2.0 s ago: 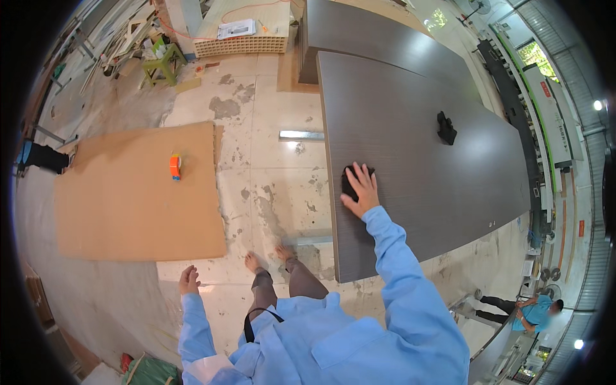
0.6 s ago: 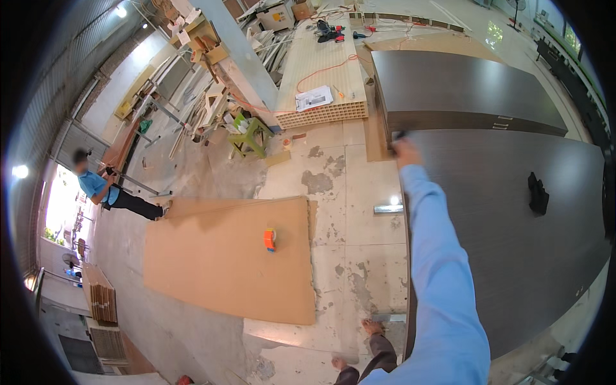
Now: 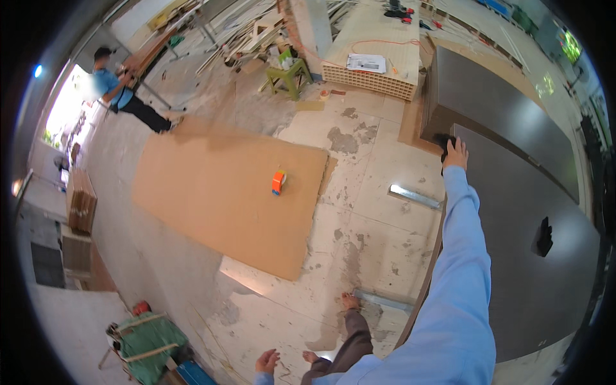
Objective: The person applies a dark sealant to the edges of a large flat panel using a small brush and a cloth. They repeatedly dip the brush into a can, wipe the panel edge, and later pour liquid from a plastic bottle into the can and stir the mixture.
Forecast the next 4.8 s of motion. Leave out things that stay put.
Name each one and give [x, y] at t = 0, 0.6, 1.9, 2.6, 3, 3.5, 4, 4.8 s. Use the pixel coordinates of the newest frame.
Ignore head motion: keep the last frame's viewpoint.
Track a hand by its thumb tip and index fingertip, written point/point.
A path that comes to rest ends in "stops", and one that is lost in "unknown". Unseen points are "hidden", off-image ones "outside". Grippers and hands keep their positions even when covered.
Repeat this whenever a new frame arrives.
black wiping cloth: [447, 147] [414, 300] outside outside outside outside outside outside
left hand: [274, 355]/[274, 351] [280, 379]/[281, 376] outside outside outside outside outside outside
right hand: [447, 155]/[448, 139] [414, 303]/[419, 287] outside outside outside outside outside outside

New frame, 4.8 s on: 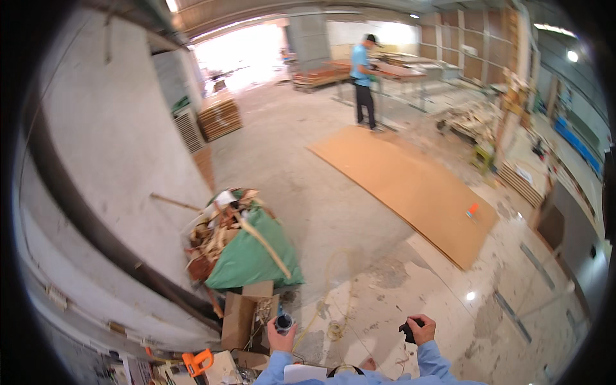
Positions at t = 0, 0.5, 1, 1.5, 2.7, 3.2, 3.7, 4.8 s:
black wiping cloth: [409, 332] [475, 294] [521, 270] [565, 219] [571, 215] [569, 216] [567, 212] [545, 263]
small can of dark sealant: [284, 322] [416, 252] [498, 208] [553, 201] [572, 206] [572, 207] [570, 204] [566, 202]
small thin brush: [405, 324] [477, 277] [524, 261] [561, 213] [571, 214] [569, 216] [568, 213] [550, 269]
left hand: [296, 326]/[278, 318] [413, 265]/[405, 252] [489, 225]/[489, 214] [543, 217]/[546, 209] [563, 218]/[569, 218] [561, 219]/[568, 220] [560, 216]/[567, 216] [557, 208]/[563, 210]
right hand: [408, 320]/[408, 319] [480, 283]/[479, 284] [526, 265]/[525, 268] [563, 217]/[565, 216] [571, 216]/[573, 215] [569, 218]/[571, 217] [567, 214]/[570, 213] [549, 266]/[547, 269]

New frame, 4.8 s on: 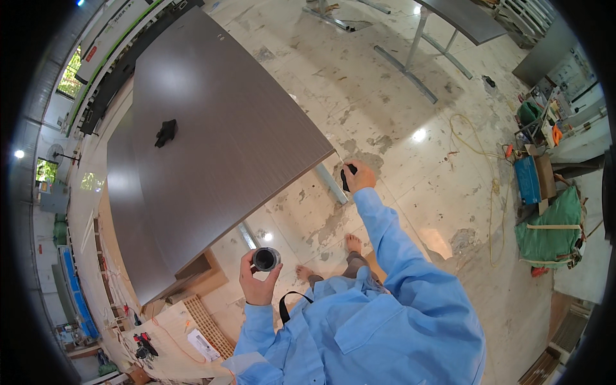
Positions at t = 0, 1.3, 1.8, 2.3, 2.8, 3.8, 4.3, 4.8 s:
black wiping cloth: [347, 176] [349, 174] [352, 172] [353, 170] [345, 152] [344, 175] [341, 174] [338, 176]
small thin brush: [342, 161] [343, 158] [343, 155] [344, 153] [341, 137] [340, 157] [338, 160] [333, 163]
right hand: [345, 166]/[346, 165] [346, 163]/[348, 161] [347, 162]/[349, 160] [348, 161]/[350, 158] [342, 139]/[345, 137] [342, 165]/[343, 162] [340, 163]/[340, 160] [337, 165]/[336, 163]

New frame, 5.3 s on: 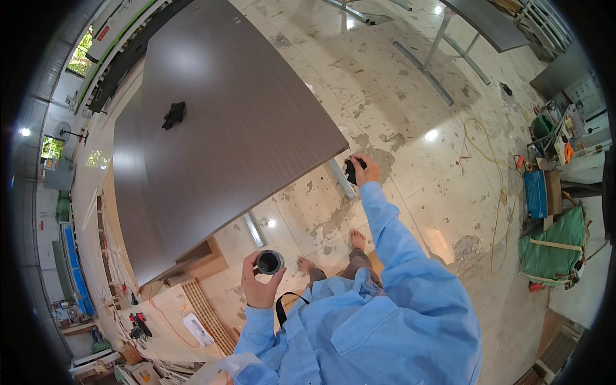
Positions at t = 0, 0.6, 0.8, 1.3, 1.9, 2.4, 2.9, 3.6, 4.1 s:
black wiping cloth: [353, 170] [341, 180] [344, 176] [347, 175] [338, 178] [332, 184] [329, 187] [308, 202] [306, 205]
small can of dark sealant: [269, 263] [266, 267] [266, 267] [268, 268] [266, 267] [266, 269] [265, 269] [256, 275] [236, 282]
small thin brush: [351, 156] [336, 166] [345, 162] [345, 162] [333, 164] [326, 169] [325, 171] [307, 188] [302, 191]
left hand: [284, 270]/[262, 254] [280, 274]/[259, 259] [280, 274]/[259, 259] [282, 275]/[261, 259] [281, 274]/[259, 260] [280, 275]/[258, 261] [279, 276]/[257, 262] [270, 282]/[248, 268] [250, 288]/[229, 275]
right hand: [352, 159]/[353, 156] [339, 168]/[340, 166] [345, 164]/[346, 162] [346, 164]/[346, 161] [335, 169]/[335, 165] [331, 172]/[330, 169] [325, 176]/[325, 173] [306, 191]/[306, 188] [301, 195]/[301, 192]

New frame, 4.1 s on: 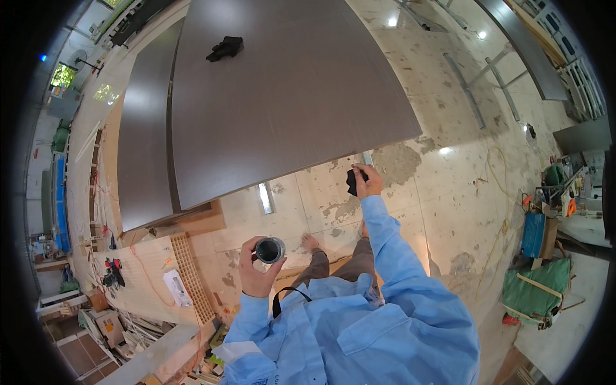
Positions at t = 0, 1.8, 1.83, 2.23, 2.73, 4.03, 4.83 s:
black wiping cloth: [354, 181] [373, 173] [374, 172] [386, 166] [394, 164] [380, 169] [326, 188]
small can of dark sealant: [269, 250] [286, 239] [287, 239] [287, 239] [287, 242] [287, 244] [252, 248]
small thin brush: [354, 166] [371, 158] [373, 158] [391, 152] [397, 148] [382, 154] [324, 173]
left hand: [284, 260]/[263, 240] [299, 251]/[283, 226] [299, 251]/[282, 226] [299, 252]/[282, 226] [300, 254]/[282, 229] [300, 255]/[283, 232] [267, 259]/[246, 239]
right hand: [352, 170]/[352, 167] [377, 160]/[378, 156] [379, 159]/[379, 156] [390, 155]/[390, 153] [399, 152]/[399, 150] [382, 158]/[381, 155] [329, 175]/[329, 172]

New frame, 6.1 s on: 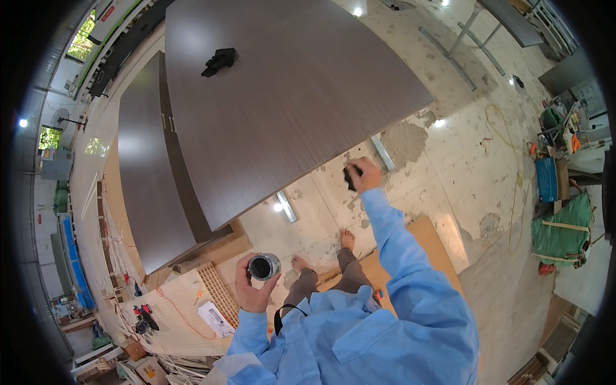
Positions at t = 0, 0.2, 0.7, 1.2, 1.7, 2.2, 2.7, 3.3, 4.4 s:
black wiping cloth: [351, 177] [356, 174] [346, 178] [348, 180] [350, 177] [346, 177] [359, 170] [370, 163] [387, 157]
small can of dark sealant: [263, 268] [261, 265] [251, 266] [245, 269] [247, 270] [248, 269] stops
small thin brush: [349, 162] [352, 158] [344, 162] [344, 164] [349, 161] [345, 161] [357, 154] [370, 147] hidden
left hand: [278, 277]/[255, 257] [276, 275]/[253, 255] [266, 277]/[243, 258] [260, 280]/[238, 260] [262, 280]/[238, 260] [263, 280]/[240, 259] [263, 278]/[239, 257] stops
right hand: [351, 165]/[351, 161] [357, 162]/[357, 158] [345, 169]/[343, 164] [349, 167]/[349, 164] [348, 166]/[348, 163] [347, 165]/[348, 162] [362, 157]/[362, 153] [365, 154]/[365, 151] [392, 138]/[391, 136]

